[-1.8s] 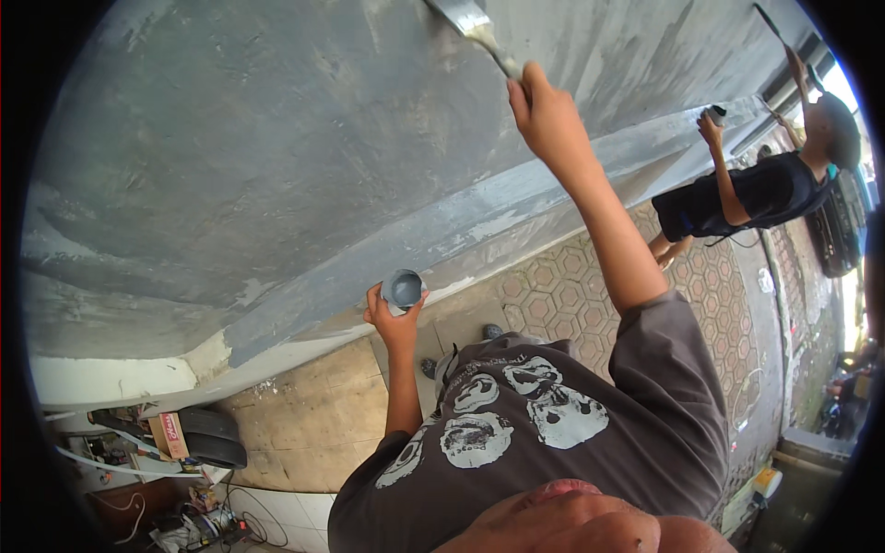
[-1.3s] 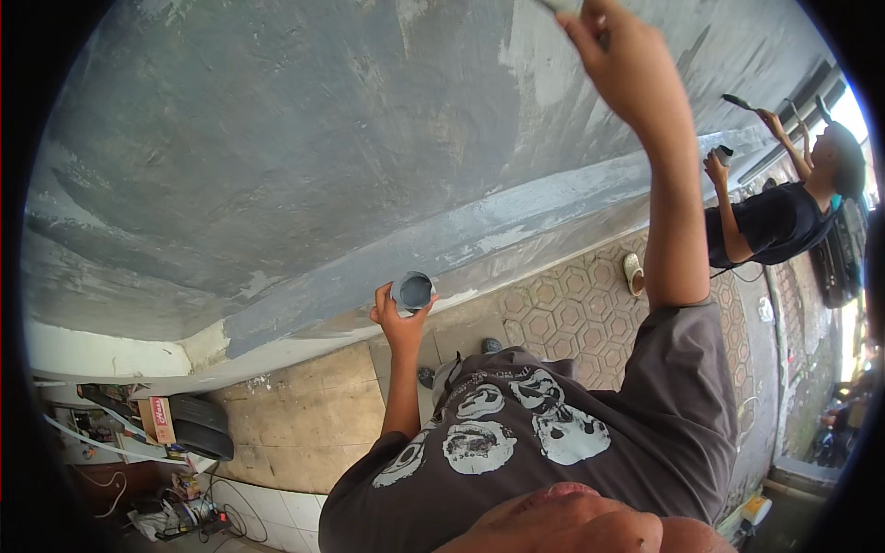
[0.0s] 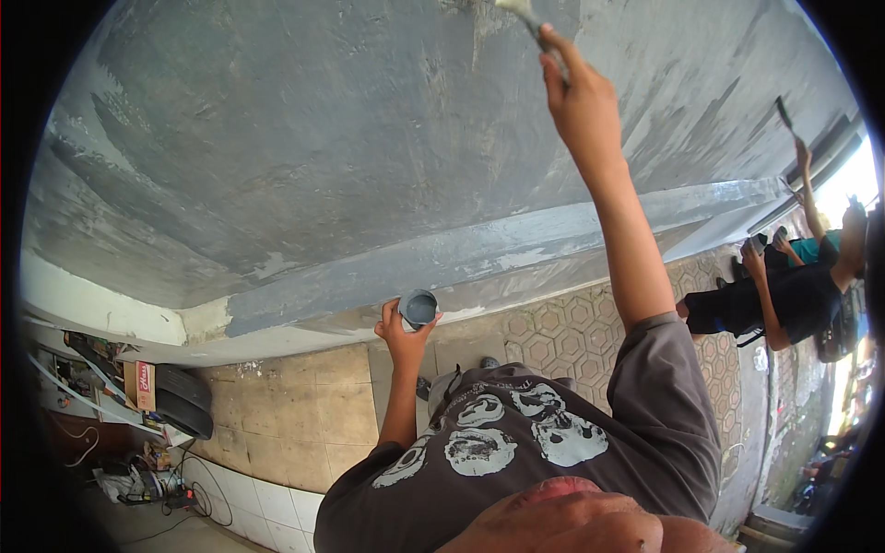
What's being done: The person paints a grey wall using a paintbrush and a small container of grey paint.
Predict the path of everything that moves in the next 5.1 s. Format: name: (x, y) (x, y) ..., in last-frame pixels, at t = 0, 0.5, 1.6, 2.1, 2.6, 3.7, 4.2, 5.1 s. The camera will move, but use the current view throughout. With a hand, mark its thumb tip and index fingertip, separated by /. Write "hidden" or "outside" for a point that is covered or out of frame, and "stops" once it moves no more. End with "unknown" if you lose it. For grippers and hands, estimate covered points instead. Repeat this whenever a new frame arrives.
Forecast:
paintbrush with pale handle: (526, 14) (545, 76) (516, 151) (503, 255) (482, 281) (499, 370) (566, 360) (622, 232)
small cup of grey paint: (418, 308) (413, 313) (406, 317) (418, 274) (435, 288) (463, 368) (511, 363) (558, 268)
left hand: (439, 319)/(407, 305) (436, 319)/(406, 307) (427, 324)/(394, 309) (444, 288)/(408, 263) (448, 303)/(432, 269) (471, 375)/(457, 355) (528, 370)/(505, 353) (578, 275)/(549, 261)
right hand: (542, 66)/(551, 38) (585, 127)/(589, 98) (562, 194)/(564, 170) (568, 272)/(556, 242) (518, 284)/(516, 272) (527, 376)/(529, 359) (605, 347)/(593, 343) (668, 226)/(654, 216)

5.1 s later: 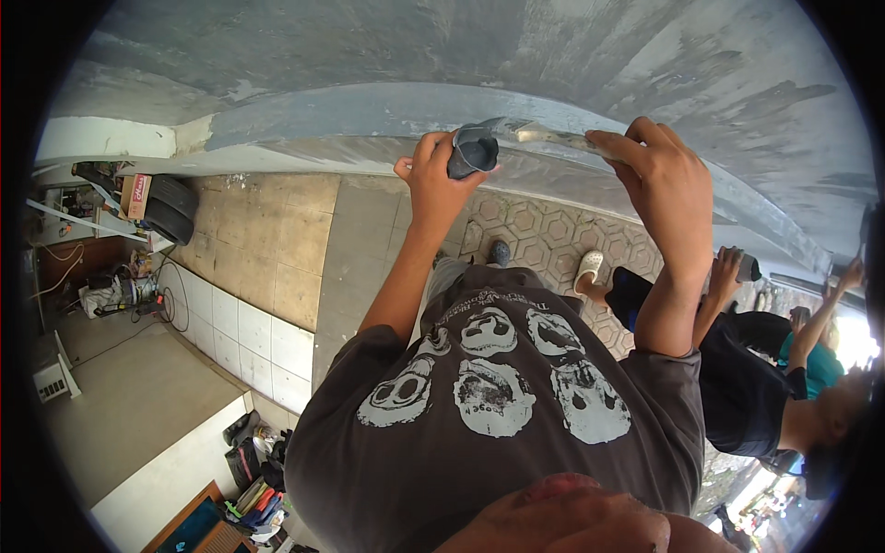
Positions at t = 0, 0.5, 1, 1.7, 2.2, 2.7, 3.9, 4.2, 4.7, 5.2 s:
paintbrush with pale handle: (539, 135) (534, 154) (539, 163) (580, 140) outside (538, 71) outside outside outside (531, 111)
small cup of grey paint: (472, 152) (469, 145) (470, 149) (439, 144) (443, 165) (426, 178) (385, 163) (396, 165) stops
left hand: (496, 172)/(463, 140) (483, 162)/(458, 125) (476, 168)/(467, 129) (453, 158)/(429, 126) (462, 179)/(433, 150) (446, 192)/(417, 167) (403, 180)/(375, 155) (413, 180)/(387, 155) stops
right hand: (623, 166)/(602, 139) (599, 179)/(594, 157) (592, 177)/(593, 168) (642, 168)/(637, 156) (687, 69)/(700, 21) (556, 115)/(552, 80) outside (602, 24)/outside (652, 5)/outside (541, 141)/(547, 113)

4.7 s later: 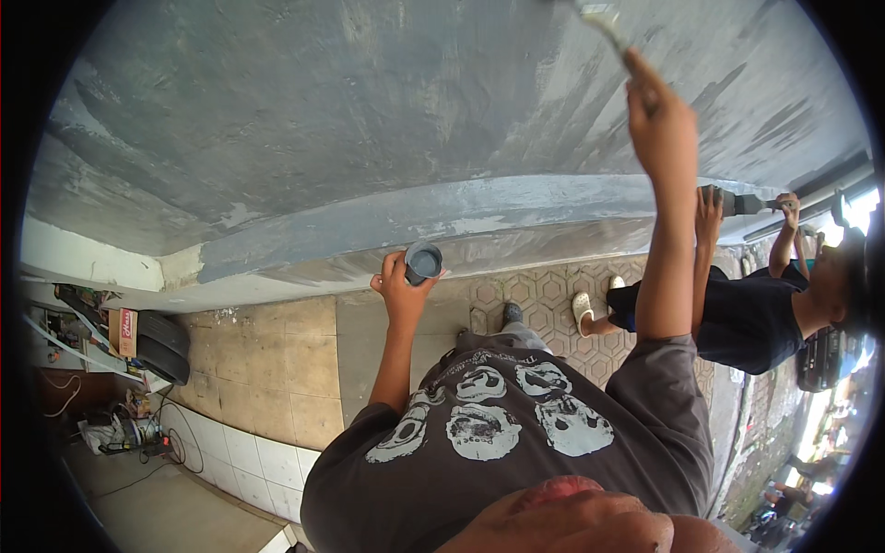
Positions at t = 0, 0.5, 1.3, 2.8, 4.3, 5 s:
paintbrush with pale handle: (607, 29) (524, 190) (553, 181) (596, 181) (598, 159) (564, 171)
right hand: (630, 87)/(631, 50) (540, 213)/(538, 188) (578, 207)/(565, 176) (632, 186)/(607, 163) (624, 181)/(613, 160) (589, 196)/(577, 175)

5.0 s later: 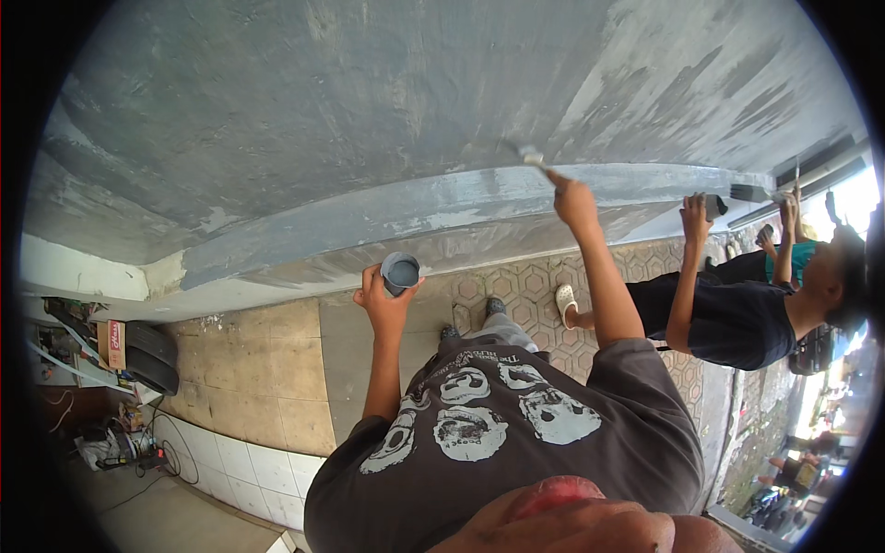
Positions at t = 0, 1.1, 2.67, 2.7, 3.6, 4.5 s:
paintbrush with pale handle: (535, 160) (526, 126) (486, 256) (485, 259) (468, 272) (452, 280)
small cup of grey paint: (400, 272) (394, 273) (405, 264) (406, 264) (425, 274) (433, 283)
left hand: (420, 282)/(389, 267) (416, 282)/(384, 268) (422, 271)/(399, 246) (423, 272)/(400, 246) (436, 286)/(420, 255) (445, 298)/(431, 267)
right hand: (562, 184)/(549, 164) (543, 181)/(541, 153) (541, 263)/(526, 243) (539, 265)/(523, 246) (515, 280)/(504, 264) (480, 282)/(478, 274)

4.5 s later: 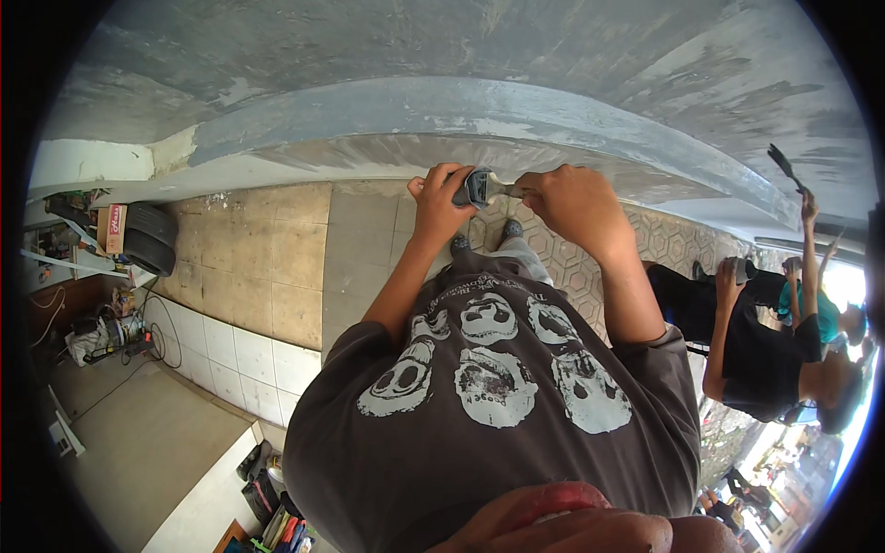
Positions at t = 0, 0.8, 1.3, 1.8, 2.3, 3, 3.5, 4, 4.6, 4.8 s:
paintbrush with pale handle: (501, 189) (517, 174) (545, 173) (542, 169) (545, 152) (547, 181) (588, 180) (693, 127) (691, 91) (635, 150)
small cup of grey paint: (472, 188) (470, 177) (474, 177) (483, 174) (475, 164) (487, 173) (484, 163) (496, 150) (527, 142) (541, 149)
left hand: (480, 207)/(474, 169) (481, 197)/(467, 164) (489, 195)/(473, 164) (488, 188)/(480, 166) (481, 177)/(470, 154) (489, 188)/(482, 156) (492, 179)/(480, 148) (514, 168)/(491, 142) (547, 160)/(519, 138) (559, 167)/(533, 145)
right hand: (532, 201)/(531, 192) (507, 181)/(511, 157) (555, 160)/(550, 172) (581, 151)/(569, 167) (601, 138)/(585, 150) (584, 154)/(574, 179) (657, 165)/(628, 181) (726, 187)/(713, 167) (700, 145)/(696, 129) (647, 164)/(643, 156)

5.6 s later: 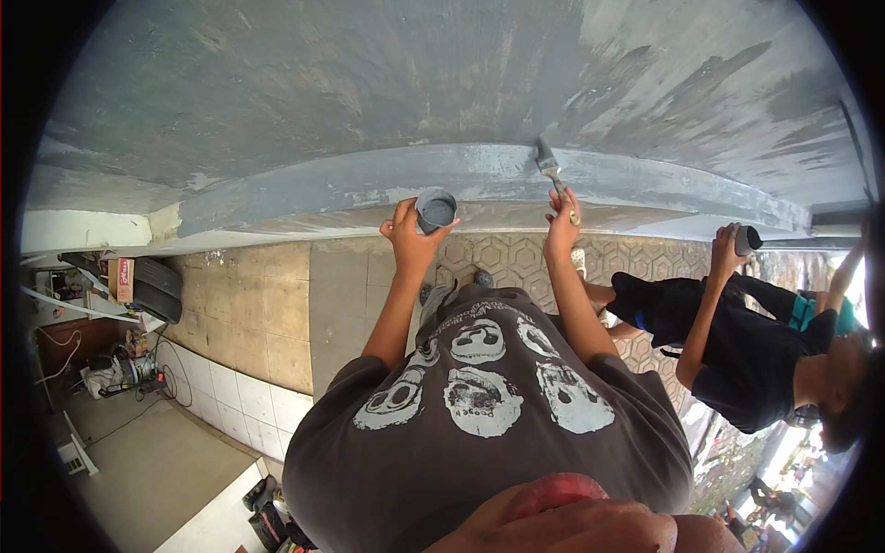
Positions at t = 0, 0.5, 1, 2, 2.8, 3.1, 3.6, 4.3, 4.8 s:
paintbrush with pale handle: (553, 173) (620, 74) (527, 156) (510, 81) (492, 91) (469, 152) (477, 129) (444, 155) (444, 136)
small cup of grey paint: (434, 212) (435, 209) (427, 212) (355, 235) (335, 246) (339, 247) (338, 250) (333, 258) (338, 258)
left hand: (455, 226)/(429, 207) (456, 221)/(428, 203) (449, 224)/(420, 208) (375, 247)/(348, 230) (354, 255)/(330, 240) (358, 259)/(334, 242) (358, 261)/(333, 245) (353, 268)/(328, 252) (358, 270)/(333, 254)
right hand: (567, 193)/(564, 184) (643, 165)/(640, 131) (553, 177)/(548, 164) (533, 154)/(533, 123) (518, 170)/(513, 133) (506, 194)/(502, 174) (508, 173)/(503, 160) (465, 189)/(460, 178) (461, 191)/(460, 174)

